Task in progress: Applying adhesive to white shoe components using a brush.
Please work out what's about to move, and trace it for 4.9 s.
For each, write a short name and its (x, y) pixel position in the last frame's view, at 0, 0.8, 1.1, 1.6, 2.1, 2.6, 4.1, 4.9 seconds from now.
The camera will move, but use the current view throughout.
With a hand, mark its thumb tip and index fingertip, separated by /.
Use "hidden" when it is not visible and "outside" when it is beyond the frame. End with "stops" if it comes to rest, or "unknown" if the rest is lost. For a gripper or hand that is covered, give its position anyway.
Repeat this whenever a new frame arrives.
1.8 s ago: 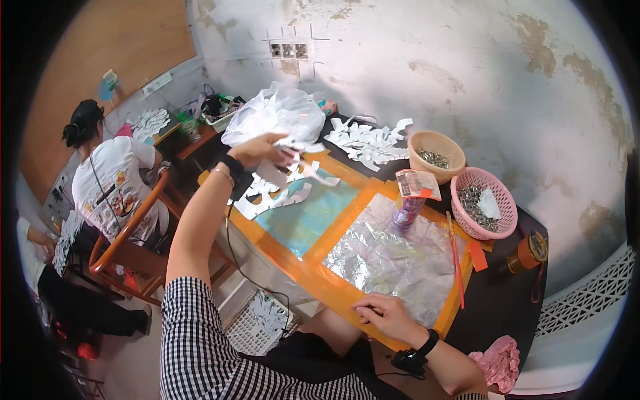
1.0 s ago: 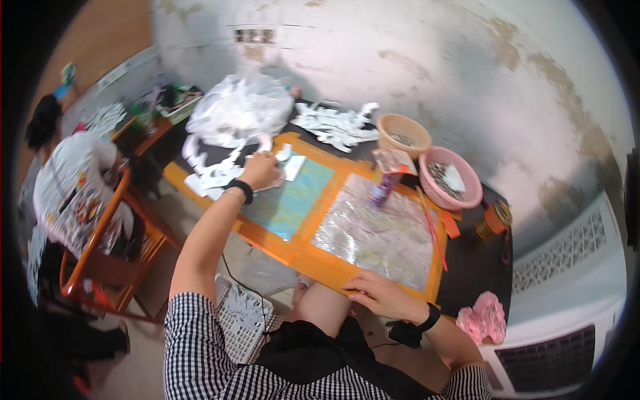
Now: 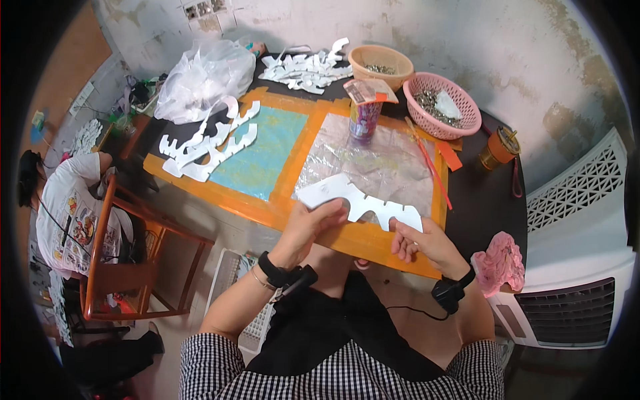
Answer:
white scalloped shoe piece: (360, 201) (365, 217) (365, 217) (365, 217) (365, 217) (365, 217) (357, 201) (367, 191)
white and orange packet cover: (370, 91) (370, 91) (370, 91) (370, 98) (431, 107) (467, 189) (453, 171) (453, 171)
red-handled brush: (430, 165) (430, 165) (430, 165) (430, 165) (430, 165) (430, 165) (454, 101) (410, 66)
left hand: (338, 203)/(336, 196) (234, 159)/(223, 144) (317, 152)/(301, 114) (375, 138)/(364, 109) (373, 135)/(362, 113) (370, 134)/(357, 101) (340, 194)/(347, 189) (346, 188)/(352, 182)
right hand: (399, 225)/(393, 231) (445, 179)/(440, 171) (401, 121)/(389, 84) (387, 123)/(367, 79) (433, 138)/(440, 95) (462, 209)/(477, 177) (491, 110)/(484, 101) (427, 68)/(421, 64)

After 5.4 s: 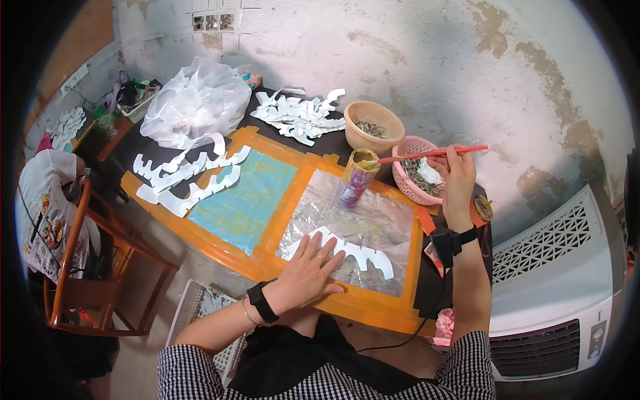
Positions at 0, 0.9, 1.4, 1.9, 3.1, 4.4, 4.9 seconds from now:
red-handled brush: (425, 154) (436, 141) (385, 230) (386, 234) (379, 240) (375, 278) (370, 267)
right hand: (451, 149)/(448, 148) (486, 164)/(474, 161) (426, 222)/(423, 219) (426, 227)/(424, 224) (414, 240)/(415, 236) (401, 296)/(405, 295) (386, 280)/(389, 278)

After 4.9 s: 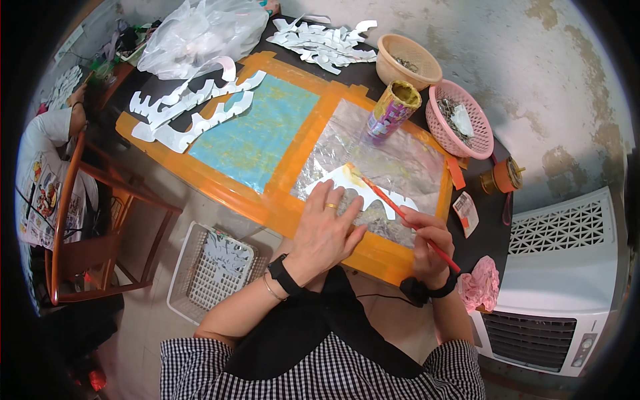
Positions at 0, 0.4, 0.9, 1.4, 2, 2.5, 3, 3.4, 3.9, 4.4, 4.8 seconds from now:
red-handled brush: (406, 217) (402, 217) (410, 231) (418, 244) (514, 191) (462, 93) (484, 136) (536, 139) (472, 202) (439, 216) (441, 217)
right hand: (415, 234)/(421, 232) (412, 237)/(417, 234) (423, 252)/(426, 249) (430, 264)/(435, 264) (525, 208)/(531, 203) (476, 88)/(472, 84) (518, 144)/(512, 143) (564, 184)/(558, 174) (507, 220)/(503, 214) (472, 223)/(468, 220) (473, 228)/(471, 225)

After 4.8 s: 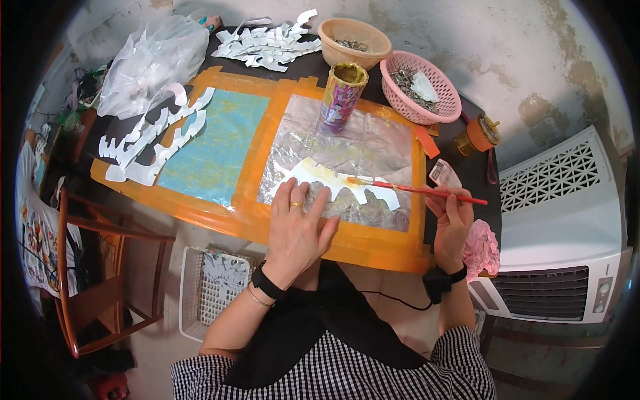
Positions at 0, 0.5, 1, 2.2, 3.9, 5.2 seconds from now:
red-handled brush: (418, 191) (429, 203) (434, 228) (430, 240) (421, 242) (386, 227)
right hand: (453, 195)/(451, 192) (457, 213)/(457, 210) (452, 243)/(455, 243) (444, 255)/(447, 257) (435, 262)/(438, 263) (404, 247)/(406, 248)

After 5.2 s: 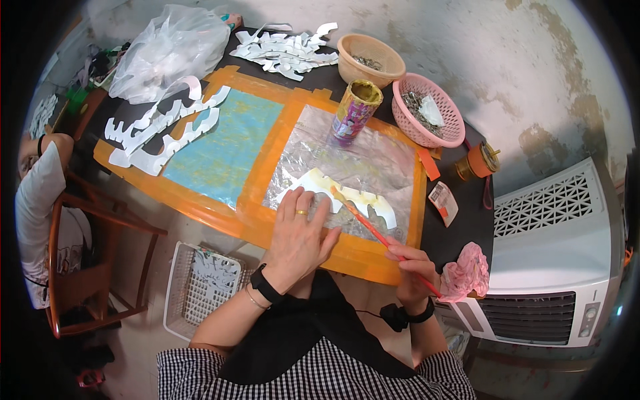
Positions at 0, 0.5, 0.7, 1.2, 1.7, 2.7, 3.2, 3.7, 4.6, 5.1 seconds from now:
red-handled brush: (386, 242) (383, 237) (373, 220) (379, 224) (428, 204) (442, 107) (455, 103) (430, 135) (397, 187) (394, 192)
right hand: (401, 262)/(404, 263) (398, 251)/(400, 253) (388, 238)/(390, 238) (396, 238)/(399, 238) (451, 216)/(453, 210) (461, 111)/(457, 103) (493, 114)/(489, 109) (478, 150)/(470, 148) (423, 192)/(421, 190) (426, 196)/(424, 196)

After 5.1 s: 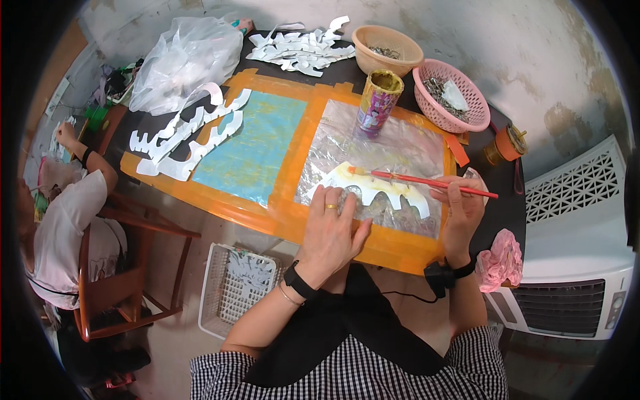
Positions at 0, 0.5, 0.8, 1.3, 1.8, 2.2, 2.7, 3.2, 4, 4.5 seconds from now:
red-handled brush: (424, 181) (428, 186) (430, 191) (437, 208) (439, 218) (436, 227) (450, 227) (456, 231) (463, 242) (470, 233)
right hand: (456, 183)/(455, 183) (458, 190)/(457, 188) (461, 195)/(459, 193) (461, 215)/(465, 213) (458, 233)/(464, 230) (455, 240)/(462, 237) (466, 242)/(473, 241) (469, 245)/(477, 245) (476, 259)/(484, 260) (491, 246)/(495, 244)

